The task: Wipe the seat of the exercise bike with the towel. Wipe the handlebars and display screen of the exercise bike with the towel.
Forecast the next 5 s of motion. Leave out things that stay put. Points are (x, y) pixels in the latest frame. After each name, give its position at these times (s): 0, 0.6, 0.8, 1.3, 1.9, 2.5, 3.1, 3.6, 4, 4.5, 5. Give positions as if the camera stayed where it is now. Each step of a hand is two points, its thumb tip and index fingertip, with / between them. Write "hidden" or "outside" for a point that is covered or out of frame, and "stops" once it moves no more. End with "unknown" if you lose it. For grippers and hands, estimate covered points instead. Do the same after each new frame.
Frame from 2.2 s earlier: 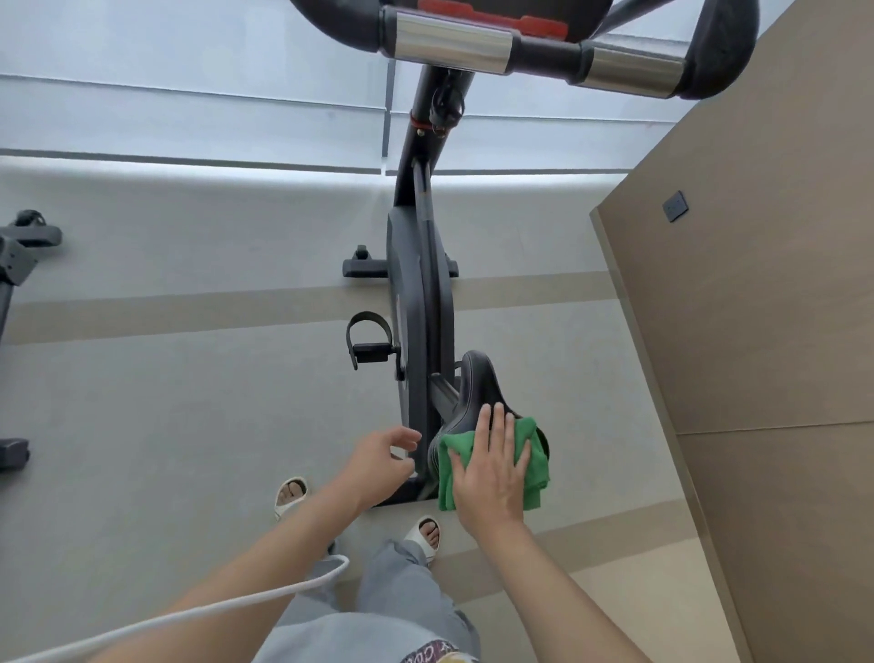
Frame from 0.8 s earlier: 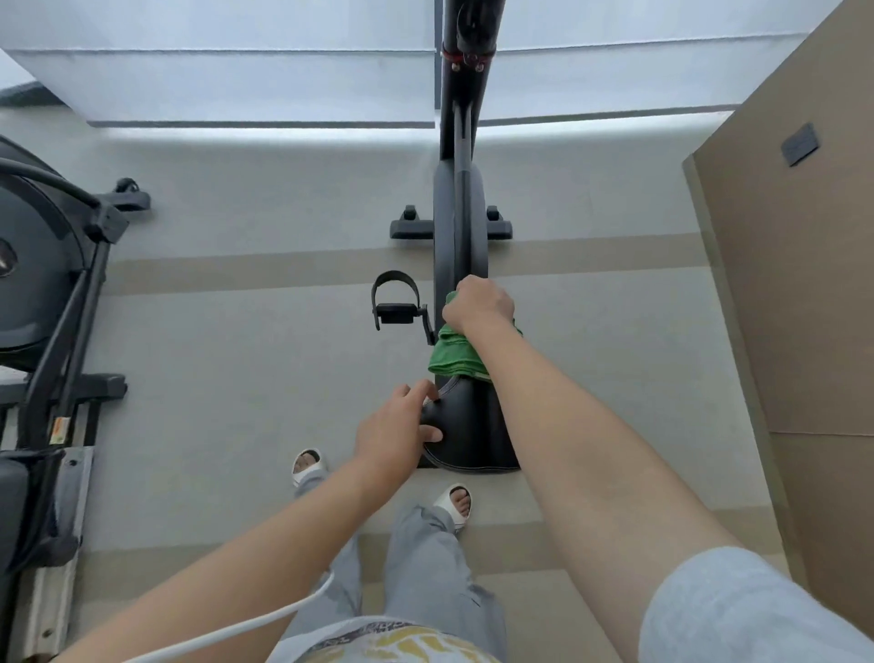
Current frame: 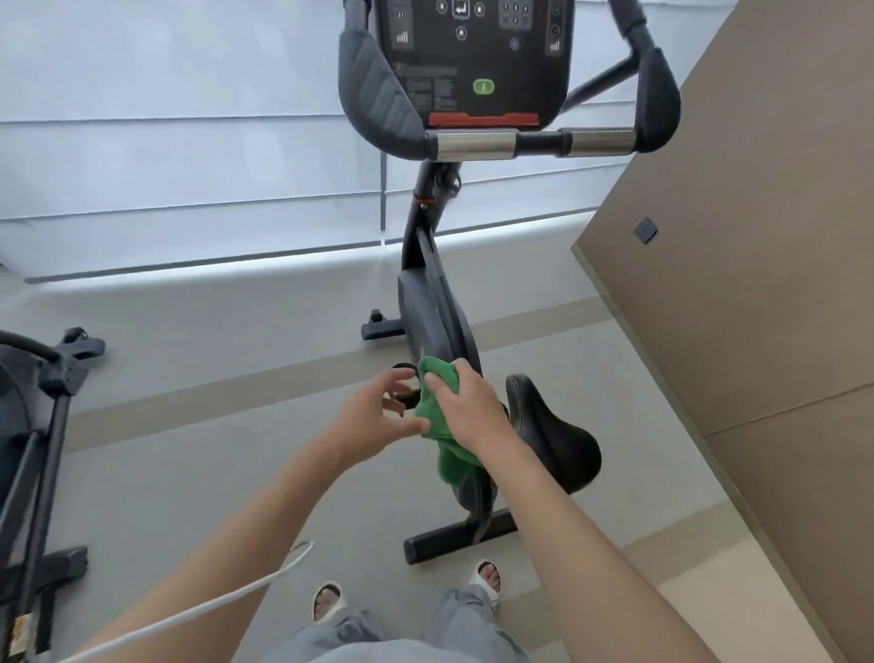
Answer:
green towel: (445, 417) (257, 393) (255, 346) (339, 165) (367, 71) (371, 88) (366, 71) (369, 66) (392, 68) (381, 48) (381, 107)
left hand: (432, 420)/(418, 372) (258, 361)/(235, 342) (251, 320)/(220, 305) (316, 131)/(270, 102) (358, 46)/(336, 45) (335, 36)/(336, 49) (328, 22)/(325, 32) (340, 51)/(327, 51) (337, 42)/(328, 44) (336, 47)/(330, 43) (343, 63)/(331, 50)
right hand: (429, 371)/(438, 383) (238, 386)/(243, 353) (244, 349)/(279, 334) (361, 138)/(368, 117) (367, 39)/(387, 14) (331, 37)/(389, 37) (341, 53)/(374, 24) (321, 19)/(362, 51) (376, 24)/(389, 41) (369, 43)/(392, 7) (380, 120)/(375, 81)

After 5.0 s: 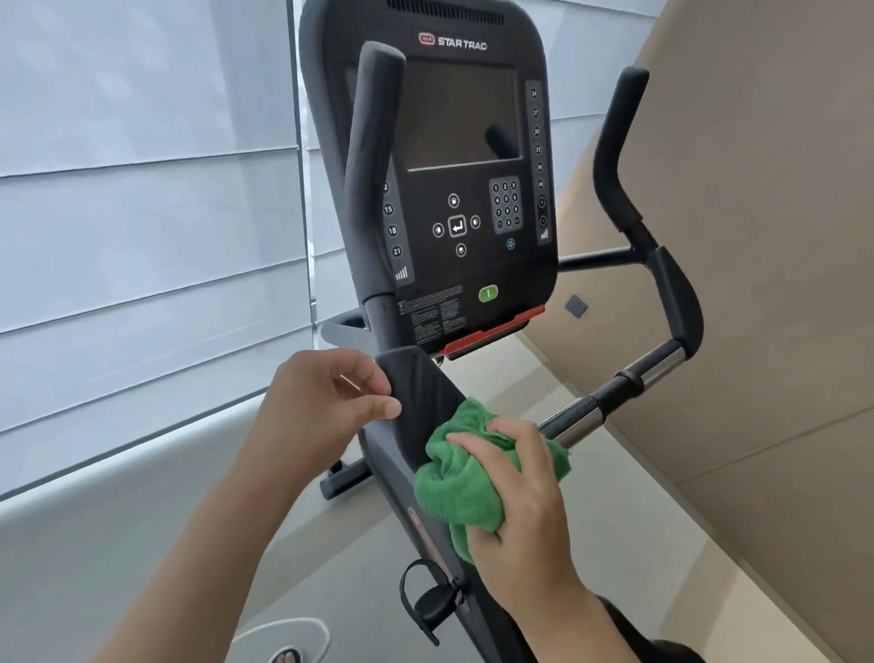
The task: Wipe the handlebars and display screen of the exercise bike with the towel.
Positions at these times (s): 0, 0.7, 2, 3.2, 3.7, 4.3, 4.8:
green towel: (478, 474) (485, 501) (392, 347) (394, 327) (456, 145) (332, 64) (367, 70)
left hand: (396, 407)/(382, 404) (398, 410)/(380, 415) (330, 365)/(327, 375) (303, 336)/(304, 348) (333, 272)/(344, 269) (353, 245)/(327, 234) (360, 244)/(325, 236)
right hand: (480, 489)/(456, 433) (478, 531)/(457, 475) (397, 349)/(395, 282) (397, 311)/(385, 260) (437, 118)/(471, 58) (301, 94)/(319, 49) (335, 15)/(348, 14)

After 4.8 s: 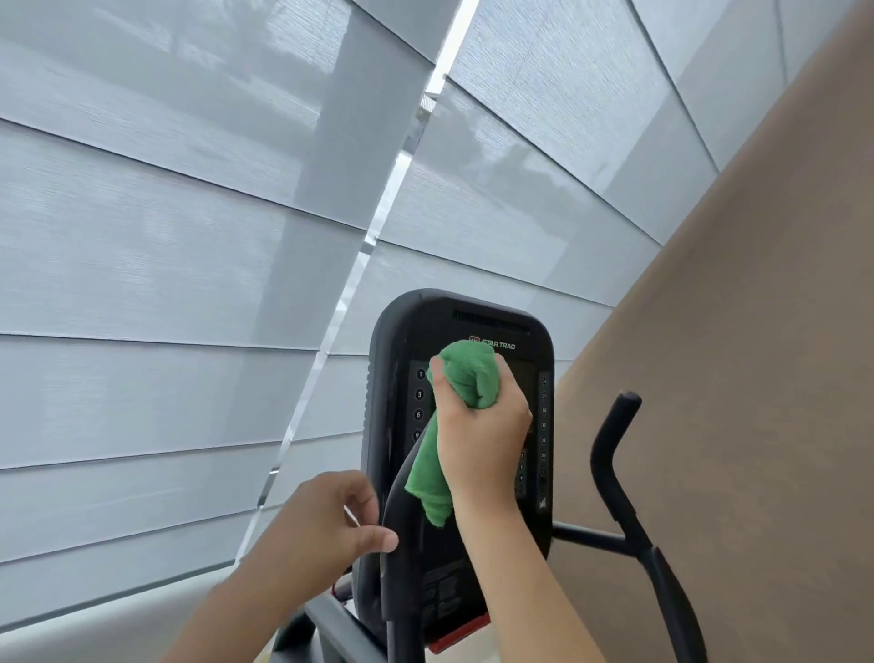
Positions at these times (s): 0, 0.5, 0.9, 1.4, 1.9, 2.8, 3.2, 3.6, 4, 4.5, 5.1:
green towel: (455, 410) (459, 406) (437, 407) (438, 416) (443, 419) (441, 483) (425, 561) (440, 474) (422, 569) (433, 536) outside
left hand: (399, 544)/(368, 532) (395, 544)/(374, 530) (396, 538)/(370, 535) (391, 541)/(367, 540) (390, 541)/(371, 543) (365, 550)/(351, 555) (367, 544)/(353, 547) (358, 528)/(342, 537) (359, 518)/(352, 524) (361, 502)/(366, 504) (329, 554)/(334, 557)
right hand: (439, 366)/(450, 369) (417, 364)/(430, 373) (391, 385)/(417, 374) (437, 358)/(448, 375) (445, 363)/(459, 358) (429, 516)/(435, 461) (377, 594)/(402, 521) (423, 469)/(446, 427) (408, 560)/(414, 542) (399, 520)/(427, 468) outside/(405, 662)

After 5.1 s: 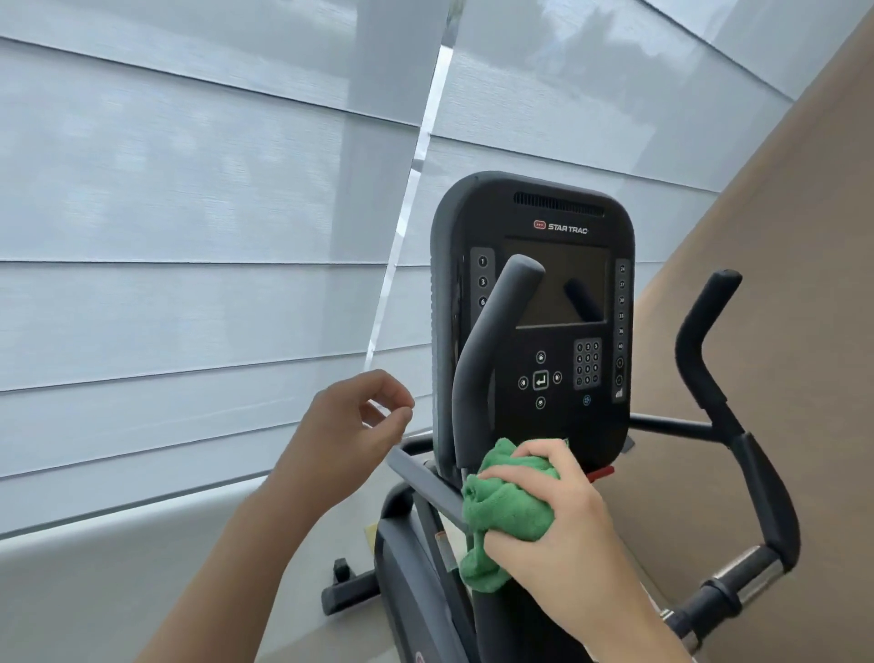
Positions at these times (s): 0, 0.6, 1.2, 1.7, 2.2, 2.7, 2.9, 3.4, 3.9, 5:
green towel: (505, 510) (486, 465) (539, 328) (495, 394) (529, 316) (498, 384) (499, 423) (541, 435) (478, 397) (451, 402)
left hand: (404, 411)/(408, 413) (434, 381)/(440, 375) (499, 339)/(539, 262) (495, 335)/(534, 263) (503, 335)/(534, 265) (494, 334)/(539, 268) (494, 334)/(534, 266) (488, 363)/(532, 298) (484, 425)/(489, 345) (435, 404)/(438, 391)
right hand: (486, 539)/(475, 493) (478, 470)/(488, 441) (537, 333)/(537, 260) (496, 413)/(494, 349) (515, 353)/(528, 272) (493, 388)/(497, 346) (499, 421)/(491, 389) (510, 456)/(552, 397) (439, 457)/(466, 331) (469, 523)/(484, 447)

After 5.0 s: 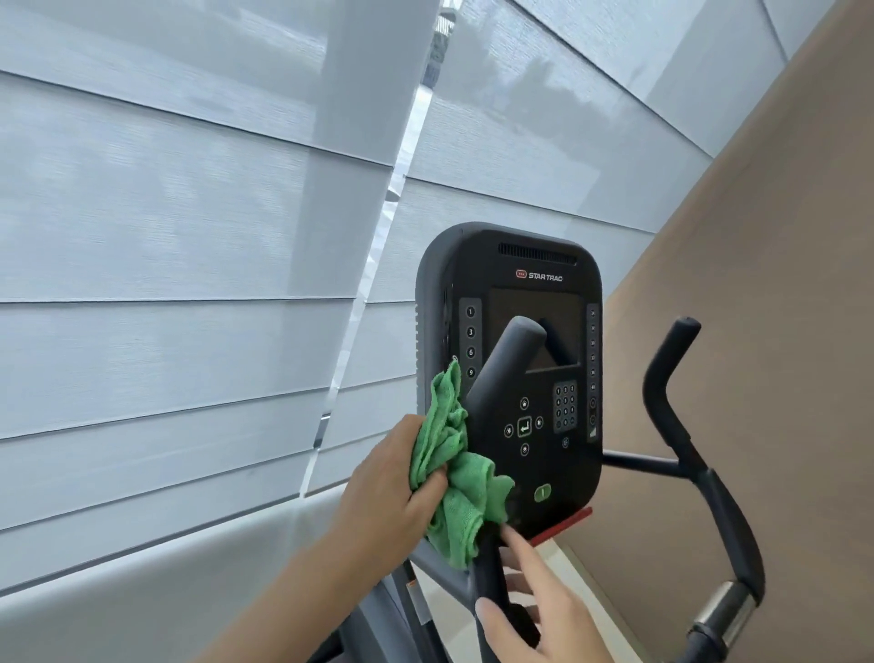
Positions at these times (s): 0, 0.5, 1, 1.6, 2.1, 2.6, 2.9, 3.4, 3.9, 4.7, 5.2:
green towel: (453, 468) (478, 412) (474, 488) (456, 453) (462, 476) (461, 594) (485, 587) (535, 620) (505, 650) outside outside
left hand: (436, 471)/(439, 456) (509, 336)/(507, 311) (485, 448)/(469, 409) (454, 392)/(450, 386) (458, 414)/(463, 421) (458, 522)/(448, 559) (499, 559)/(480, 554) outside/(544, 574) outside/(509, 578) (514, 581)/(515, 633) outside
right hand: (479, 602)/(491, 516) (500, 655)/(503, 585) (504, 609)/(512, 591) (507, 634)/(510, 592) (491, 585)/(505, 560) (498, 580)/(498, 556) (540, 586)/(532, 519) (529, 636)/(541, 558) outside/(549, 625) outside/(520, 609) outside

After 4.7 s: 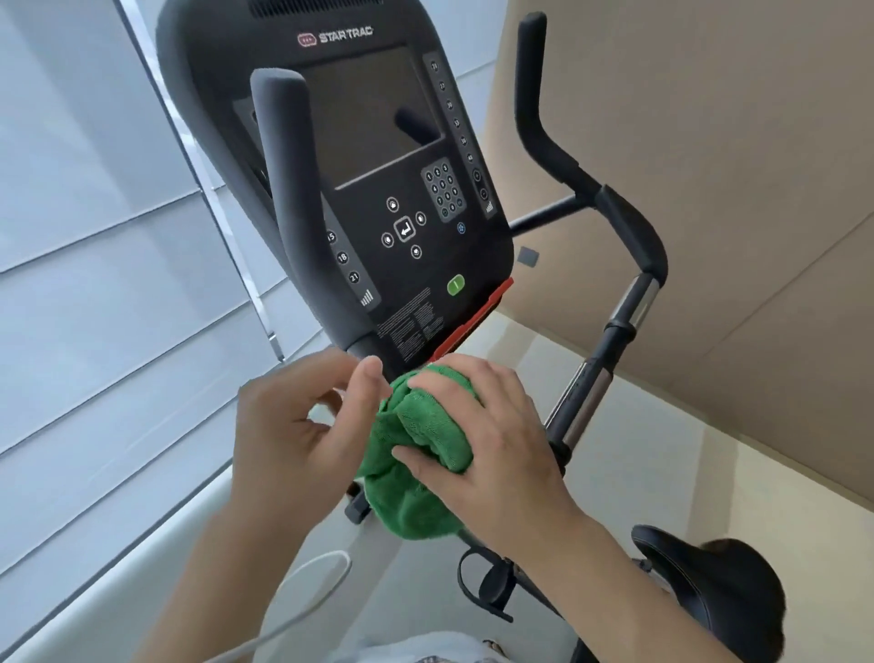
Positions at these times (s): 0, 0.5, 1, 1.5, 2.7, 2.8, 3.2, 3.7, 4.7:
green towel: (421, 451) (505, 484) (583, 389) (576, 426) (580, 413) (602, 371) (603, 372) (588, 423) (585, 431)
left hand: (368, 360)/(386, 401) (488, 398)/(500, 419) (563, 380)/(550, 406) (546, 384)/(550, 393) (560, 389)/(544, 416) (561, 389)/(546, 427) (551, 392)/(548, 435) (556, 388)/(551, 429) (552, 389)/(553, 430)
right hand: (399, 443)/(412, 382) (518, 472)/(500, 430) (605, 368)/(582, 354) (545, 449)/(543, 424) (569, 407)/(569, 397) (594, 346)/(598, 355) (593, 336)/(610, 365) (620, 429)/(560, 404) (601, 439)/(572, 418)

